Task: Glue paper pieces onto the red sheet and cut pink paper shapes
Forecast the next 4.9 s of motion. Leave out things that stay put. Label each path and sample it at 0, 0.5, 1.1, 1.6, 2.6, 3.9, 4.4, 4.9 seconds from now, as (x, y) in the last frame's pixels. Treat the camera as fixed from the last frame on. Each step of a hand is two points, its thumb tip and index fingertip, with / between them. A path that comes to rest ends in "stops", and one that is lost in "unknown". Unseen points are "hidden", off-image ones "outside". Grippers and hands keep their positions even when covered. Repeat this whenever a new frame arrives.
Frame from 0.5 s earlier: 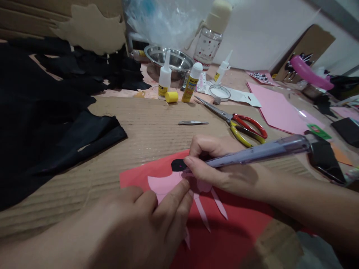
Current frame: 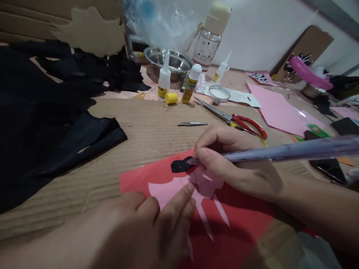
purple pen: (269, 153) (237, 144) (188, 114) (187, 117) stops
pink paper cutout: (182, 187) (182, 187) (182, 187) (182, 187) (182, 187) (182, 187) (182, 187) (206, 215)
red paper sheet: (205, 223) (205, 223) (205, 223) (205, 223) (205, 223) (205, 223) (205, 223) (212, 254)
right hand: (190, 155)/(197, 164) (199, 130)/(198, 129) (202, 118)/(195, 112) (209, 113)/(199, 107) (200, 122)/(190, 116) (198, 124)/(190, 117) (194, 129)/(185, 120) (200, 134)/(193, 123)

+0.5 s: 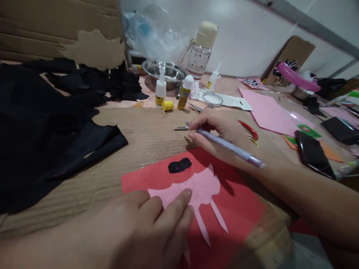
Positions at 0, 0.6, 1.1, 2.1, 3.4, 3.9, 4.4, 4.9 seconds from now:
purple pen: (227, 145) (183, 119) stops
pink paper cutout: (188, 188) (188, 188) (188, 188) (188, 188) (188, 188) (188, 188) (194, 197) (193, 197)
red paper sheet: (196, 217) (196, 217) (196, 217) (196, 217) (196, 217) (196, 217) (199, 227) (198, 228)
left hand: (166, 236)/(191, 211) (180, 232)/(197, 214) (179, 202)/(176, 165) (168, 193)/(158, 177) (170, 189)/(169, 182) (178, 193)/(179, 166) (177, 207)/(174, 192) (173, 196)/(188, 169)
right hand: (193, 133)/(192, 133) (197, 122)/(190, 117) (202, 118)/(193, 112) (194, 127)/(186, 121) (193, 128)/(185, 122) (189, 133)/(181, 125) (195, 137)/(188, 128) (201, 126)/(196, 123)

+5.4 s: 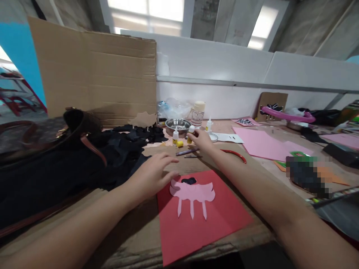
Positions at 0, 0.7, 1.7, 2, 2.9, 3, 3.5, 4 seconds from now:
yellow glue stick: (191, 134) (179, 151) (180, 152) (179, 151) (160, 143) (159, 141) (171, 150) (172, 152)
yellow glue stick cap: (180, 144) hidden hidden hidden (187, 146) (188, 146) (186, 139) (187, 141)
left hand: (177, 172)/(178, 163) (169, 148)/(175, 147) (172, 151)/(178, 149) (173, 154)/(177, 155) (161, 143)/(162, 141) (160, 143)/(161, 141) (168, 153)/(170, 148) (169, 155)/(172, 150)
right hand: (188, 133)/(189, 135) (178, 146)/(177, 152) (178, 149)/(175, 152) (172, 155)/(170, 154) (181, 148)/(181, 143) (182, 147)/(182, 143) (188, 130)/(184, 135) (188, 132)/(186, 135)

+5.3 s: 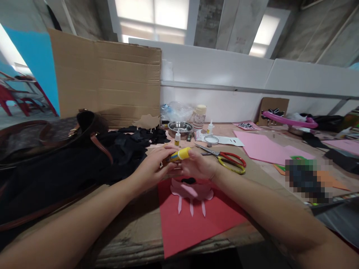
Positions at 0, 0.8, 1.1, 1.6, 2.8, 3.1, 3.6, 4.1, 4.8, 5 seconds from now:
pink paper cutout: (192, 191) (192, 191) (192, 191) (192, 191) (190, 172) (177, 165) (181, 160) (176, 158) (155, 136) (153, 134)
yellow glue stick: (179, 156) (180, 154) (199, 142) (191, 138) stops
yellow glue stick cap: (184, 154) (184, 151) (201, 136) (192, 133) stops
left hand: (174, 163)/(180, 154) (176, 164)/(178, 157) (172, 163)/(173, 150) (171, 166)/(174, 154) (175, 165)/(173, 169) (174, 157)/(168, 166) (175, 159)/(171, 165) (174, 152)/(168, 146) (154, 132)/(151, 135) (151, 130)/(148, 134)
right hand: (185, 151)/(169, 156) (172, 156)/(168, 152) (190, 140)/(193, 140) (187, 140)/(190, 131) (190, 139)/(187, 146) (173, 164)/(175, 167) (180, 146)/(186, 158) (180, 148)/(184, 161) (204, 140)/(205, 146) (226, 157)/(223, 153)

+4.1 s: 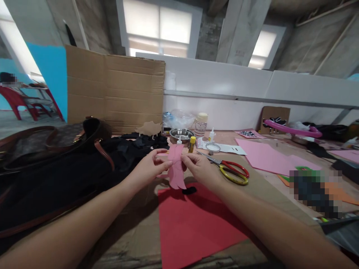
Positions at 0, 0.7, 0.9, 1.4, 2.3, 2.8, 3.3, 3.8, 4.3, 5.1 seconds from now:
pink paper cutout: (177, 166) (157, 143) (155, 141) (154, 142) (155, 140) (176, 160) (165, 146) (157, 138) (160, 143) (160, 143)
scissors with red and yellow handles: (219, 164) (219, 164) (219, 164) (217, 163) (176, 151) (196, 145) (184, 152) (174, 159) stops
left hand: (175, 160)/(170, 153) (156, 140)/(153, 143) (153, 138)/(150, 141) (153, 137)/(151, 142) (154, 137)/(153, 142) (173, 159)/(171, 161) (166, 149)/(161, 150) (157, 139)/(154, 145) (160, 144)/(156, 149) (161, 144)/(157, 148)
right hand: (181, 156)/(185, 170) (206, 148)/(206, 154) (228, 166)/(225, 162) (227, 169)/(219, 163) (175, 158)/(177, 152) (185, 155)/(187, 148) (178, 161)/(180, 155) (172, 170)/(172, 164) stops

